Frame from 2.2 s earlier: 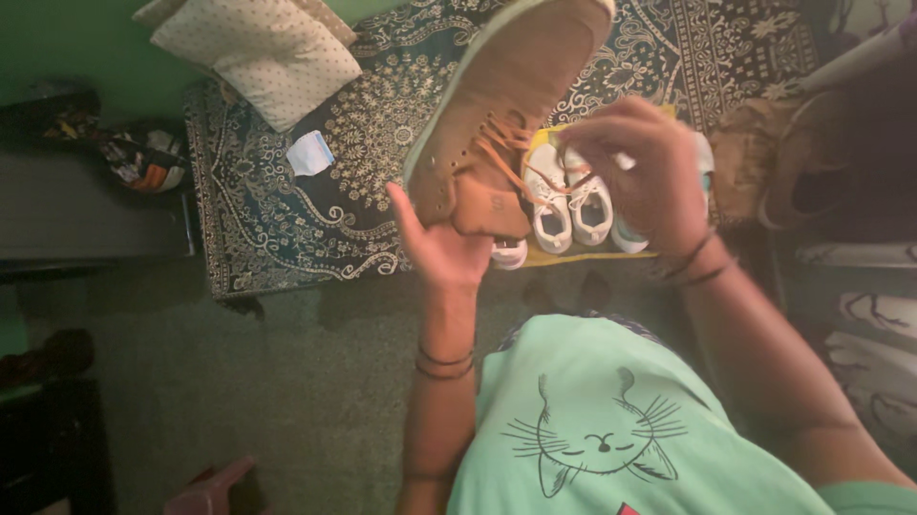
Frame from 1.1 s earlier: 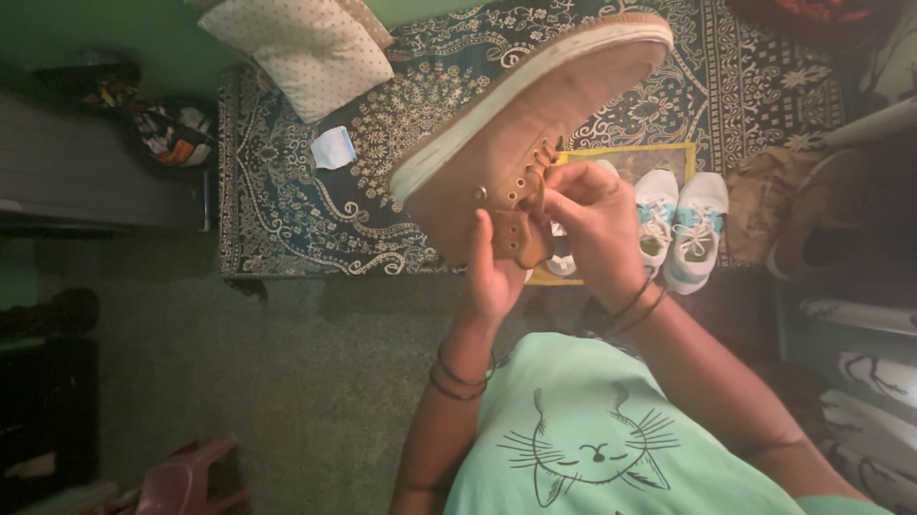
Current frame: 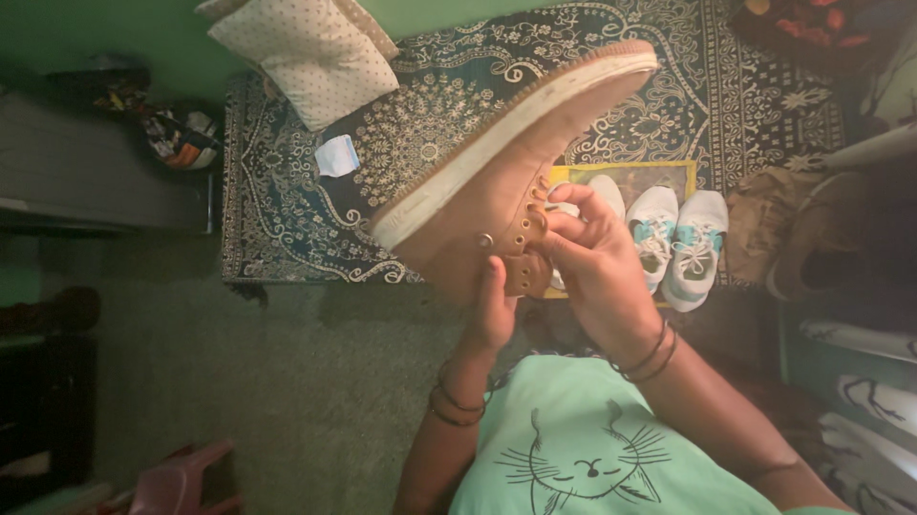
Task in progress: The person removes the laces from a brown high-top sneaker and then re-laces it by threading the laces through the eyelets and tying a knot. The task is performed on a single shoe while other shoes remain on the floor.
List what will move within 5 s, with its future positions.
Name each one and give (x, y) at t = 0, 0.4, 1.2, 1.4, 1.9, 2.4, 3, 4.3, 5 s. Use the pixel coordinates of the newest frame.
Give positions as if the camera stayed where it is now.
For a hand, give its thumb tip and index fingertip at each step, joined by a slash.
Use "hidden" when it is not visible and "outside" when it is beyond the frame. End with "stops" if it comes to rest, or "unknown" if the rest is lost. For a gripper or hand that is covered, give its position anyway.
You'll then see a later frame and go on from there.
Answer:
brown high-top sneaker: (499, 175) (486, 187) (465, 174) (495, 166) (518, 154) (523, 159) (497, 166) (464, 160) (509, 160)
brown shoelace: (539, 209) (527, 212) (524, 191) (527, 192) (518, 213) (523, 206) (494, 214) (478, 203) (510, 200)
left hand: (491, 258)/(523, 234) (487, 257)/(522, 237) (442, 251)/(470, 225) (440, 240)/(471, 213) (433, 224)/(471, 195) (432, 231)/(466, 201) (413, 238)/(445, 208) (380, 231)/(415, 200) (413, 221)/(455, 190)
right hand: (544, 237)/(552, 198) (543, 233)/(552, 196) (733, 122)/(707, 110) (743, 113)/(728, 120) (591, 268)/(584, 265) (636, 178)/(619, 179) (525, 246)/(518, 240) (643, 229)/(623, 221) (597, 218)/(586, 221)

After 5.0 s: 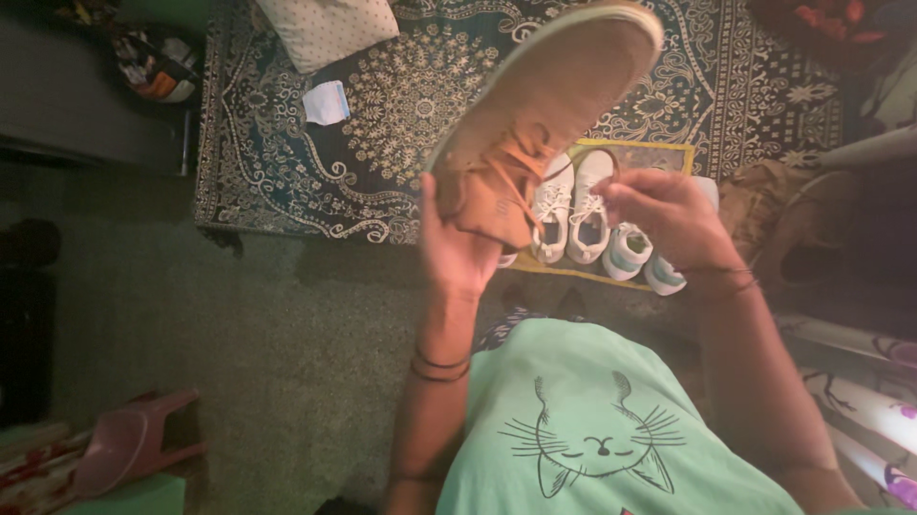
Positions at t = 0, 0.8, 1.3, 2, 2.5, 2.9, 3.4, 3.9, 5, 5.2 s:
brown high-top sneaker: (530, 122) (553, 123) (567, 128) (543, 134) (533, 152) (530, 139) (533, 129) (463, 120) (521, 134) (528, 141)
brown shoelace: (524, 166) (526, 152) (534, 152) (531, 156) (548, 171) (536, 164) (537, 169) (478, 164) (526, 172) (533, 172)
left hand: (422, 179)/(469, 149) (433, 173)/(505, 149) (441, 181)/(504, 160) (443, 191)/(497, 162) (463, 212)/(517, 179) (442, 205)/(492, 168) (422, 200)/(474, 168) (385, 203)/(419, 172) (426, 204)/(475, 165) (442, 204)/(490, 173)
right hand: (614, 194)/(602, 196) (554, 214)/(529, 190) (564, 207)/(534, 200) (579, 211)/(528, 187) (580, 222)/(556, 206) (561, 230)/(549, 192) (576, 231)/(545, 195) (758, 167)/(749, 154) (556, 204)/(543, 181) (531, 203)/(535, 186)

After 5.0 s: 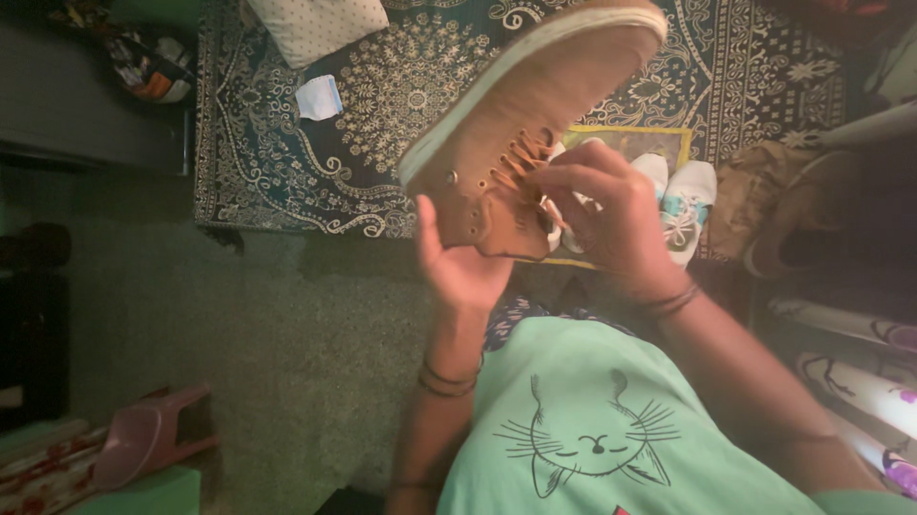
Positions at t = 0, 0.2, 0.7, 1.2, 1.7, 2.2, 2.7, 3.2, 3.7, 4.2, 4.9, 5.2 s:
brown high-top sneaker: (516, 126) (523, 132) (494, 148) (508, 153) (519, 150) (514, 153) (508, 156) (517, 162) (502, 168) (486, 171) (482, 167) (510, 148)
brown shoelace: (521, 166) (529, 166) (526, 176) (536, 184) (532, 184) (548, 178) (553, 177) (560, 189) (550, 184) (535, 187) (535, 178) (523, 181)
left hand: (420, 202)/(469, 159) (437, 201)/(485, 166) (468, 219)/(507, 188) (469, 221)/(514, 191) (460, 224)/(513, 203) (488, 223)/(518, 197) (510, 221)/(517, 189) (504, 229)/(519, 199) (501, 232)/(510, 203) (498, 229)/(502, 197) (466, 223)/(488, 199) (441, 202)/(473, 175)
right hand: (553, 197)/(539, 175) (528, 197)/(531, 181) (529, 204)/(520, 198) (538, 217)/(530, 217) (533, 224)/(532, 212) (544, 209)/(540, 201) (557, 212)/(537, 200) (554, 211)/(547, 187) (554, 214)/(543, 190) (545, 208)/(543, 190) (676, 121)/(664, 126) (755, 134)/(745, 144)

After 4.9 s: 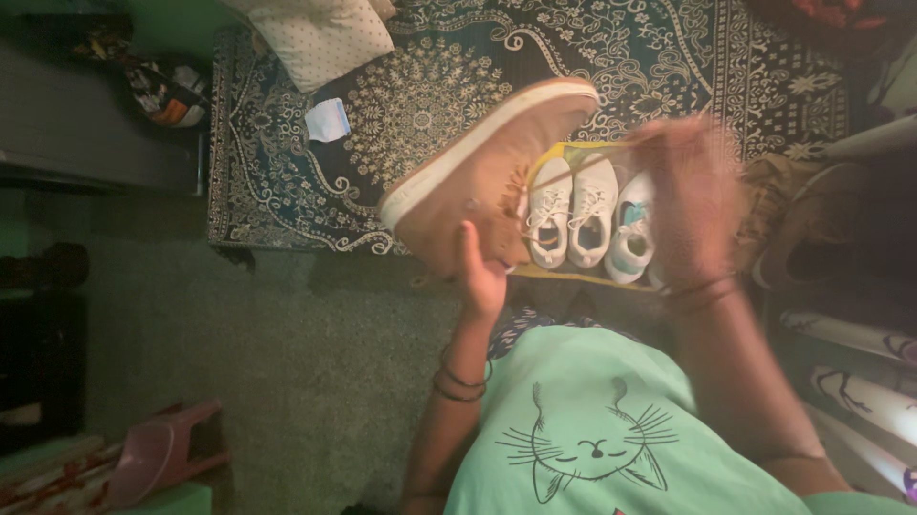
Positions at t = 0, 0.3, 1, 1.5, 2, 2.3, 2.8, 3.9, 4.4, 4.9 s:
brown high-top sneaker: (480, 175) (507, 156) (529, 136) (530, 131) (533, 131) (544, 134) (573, 145) (588, 145) (613, 165) (611, 224)
brown shoelace: (530, 183) (519, 187) (516, 192) (510, 190) (519, 193) (533, 196) (544, 188) (543, 210) (545, 216) (561, 223)
left hand: (465, 229)/(487, 206) (440, 208)/(471, 181) (445, 205)/(477, 177) (436, 200)/(471, 172) (438, 199)/(474, 171) (443, 200)/(475, 172) (441, 191)/(495, 160) (448, 188)/(502, 163) (478, 178)/(528, 169) (561, 245)/(550, 194)
right hand: (666, 127)/(654, 132) (744, 139)/(735, 149) (560, 242)/(559, 237) (585, 243)/(579, 218) (580, 231)/(573, 226) (633, 185)/(619, 186) (576, 238)/(553, 213) (567, 245)/(558, 235) (589, 247)/(571, 233) (587, 253)/(582, 232)

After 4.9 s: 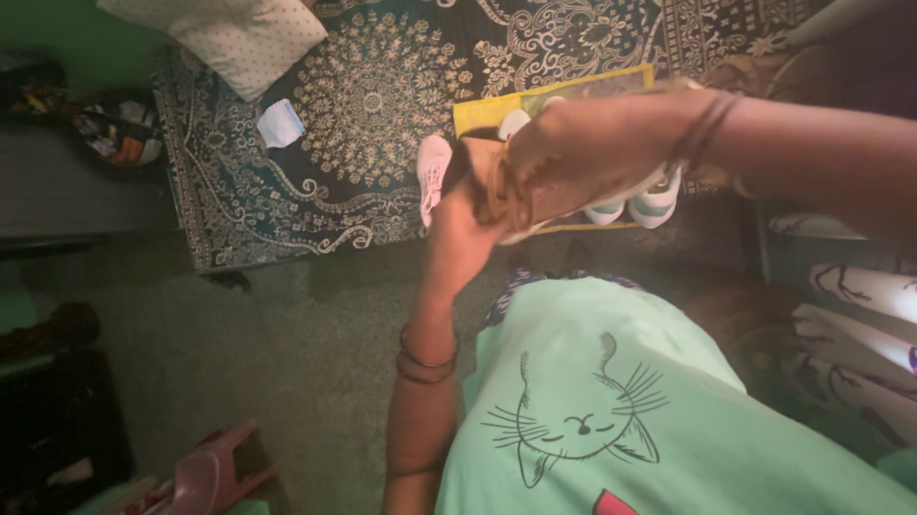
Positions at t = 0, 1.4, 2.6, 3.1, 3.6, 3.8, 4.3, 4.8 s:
brown high-top sneaker: (566, 179) (576, 190) (539, 125) (542, 122) (566, 124) (574, 129) (545, 120) (524, 112)
brown shoelace: (507, 193) (511, 188) (491, 173) (496, 176) (501, 191) (505, 195) (498, 175) (495, 164)
left hand: (520, 213)/(497, 163) (527, 203)/(478, 148) (457, 181)/(485, 166) (466, 187)/(487, 167) (472, 189)/(492, 166) (480, 191)/(505, 175) (461, 188)/(484, 159) (455, 194)/(481, 151)
right hand: (540, 218)/(532, 196) (539, 206)/(535, 189) (526, 207)/(514, 192) (526, 211)/(513, 198) (533, 231)/(520, 215) (538, 230)/(525, 214) (559, 234)/(521, 208) (544, 206)/(532, 188)

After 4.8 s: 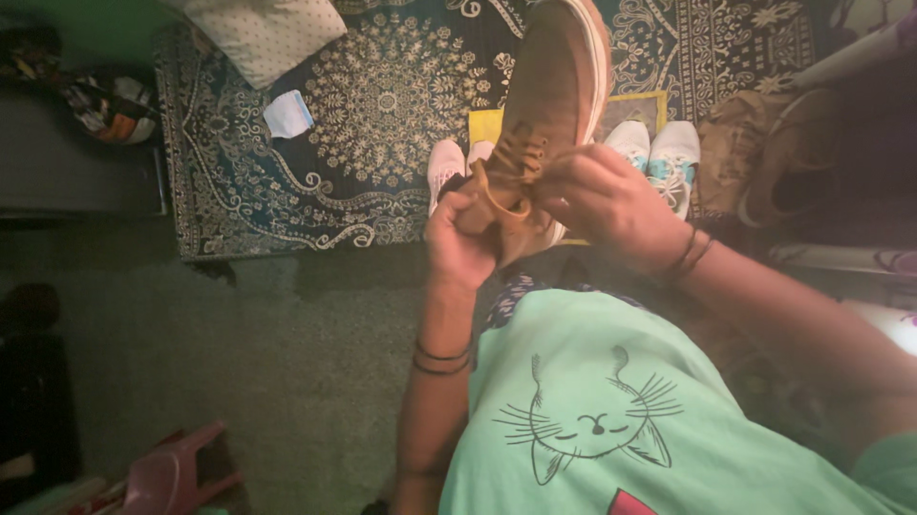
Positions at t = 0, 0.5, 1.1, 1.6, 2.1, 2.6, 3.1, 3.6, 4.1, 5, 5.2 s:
brown high-top sneaker: (542, 126) (530, 114) (554, 123) (645, 185) (732, 188) (726, 142) (725, 133) stops
brown shoelace: (513, 172) (517, 170) (543, 171) (623, 207) (720, 204) (726, 159) (722, 147) (714, 151) (730, 132) (731, 139) (728, 143)
left hand: (468, 199)/(496, 160) (506, 206)/(505, 174) (528, 193)/(516, 163) (558, 193)/(585, 196) (656, 227)/(656, 199) (673, 187)/(671, 190) (687, 175)/(674, 174) (643, 164)/(642, 170) (700, 130)/(704, 142) (720, 144)/(724, 135) (723, 135)/(731, 128)
right hand: (557, 215)/(547, 197) (679, 117)/(676, 130) (612, 142)/(607, 135) (698, 151)/(716, 136) (757, 160)/(773, 150) (749, 112)/(769, 103) (754, 153)/(764, 146) (778, 153)/(770, 145) (758, 120)/(763, 119) (755, 126)/(761, 121) (751, 138)/(754, 130)

